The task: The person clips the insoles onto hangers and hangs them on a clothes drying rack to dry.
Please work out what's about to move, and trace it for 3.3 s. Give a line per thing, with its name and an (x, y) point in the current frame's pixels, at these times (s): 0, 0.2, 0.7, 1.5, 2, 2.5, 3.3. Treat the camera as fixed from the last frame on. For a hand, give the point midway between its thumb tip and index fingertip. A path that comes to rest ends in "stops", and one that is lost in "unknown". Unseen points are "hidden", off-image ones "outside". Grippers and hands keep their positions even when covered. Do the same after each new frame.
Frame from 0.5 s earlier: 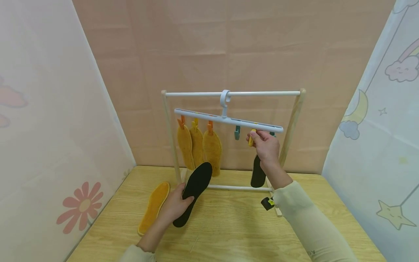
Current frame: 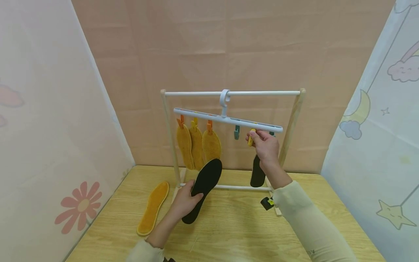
black insole: (203, 189) (206, 188) (214, 186) (225, 182) (231, 180) (235, 178) (237, 175)
left hand: (204, 191) (207, 190) (215, 189) (227, 185) (233, 182) (238, 179) (241, 176)

